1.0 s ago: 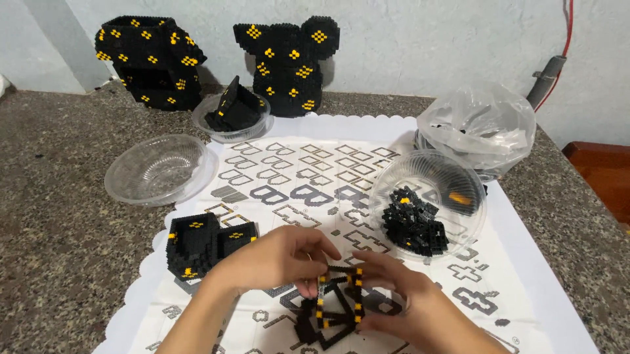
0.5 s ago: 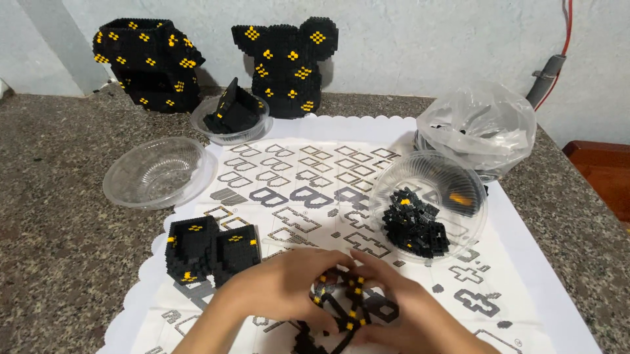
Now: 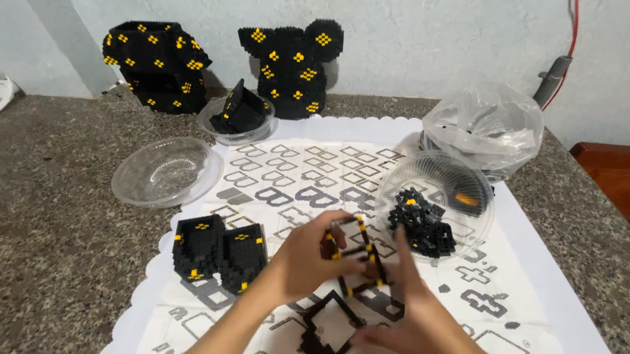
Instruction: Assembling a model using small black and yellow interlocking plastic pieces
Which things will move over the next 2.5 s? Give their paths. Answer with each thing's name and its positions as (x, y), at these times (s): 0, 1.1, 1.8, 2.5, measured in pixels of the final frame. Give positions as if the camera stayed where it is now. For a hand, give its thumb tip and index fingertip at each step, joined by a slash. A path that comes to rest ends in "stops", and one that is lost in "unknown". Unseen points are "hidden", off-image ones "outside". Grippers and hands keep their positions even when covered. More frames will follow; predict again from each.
black and yellow brick frame: (355, 255) (354, 225) stops
black brick frame: (330, 323) (371, 294) (376, 265) (348, 237)
hollow black brick block with yellow marks: (242, 258) (292, 295) (318, 295) (318, 295)
left hand: (364, 267)/(352, 222) (322, 345)/(329, 337) (319, 205)/(322, 182) (318, 190)/(318, 188)
right hand: (356, 335)/(403, 229) (392, 303)/(387, 294) (392, 288)/(386, 278) (380, 257)/(368, 247)

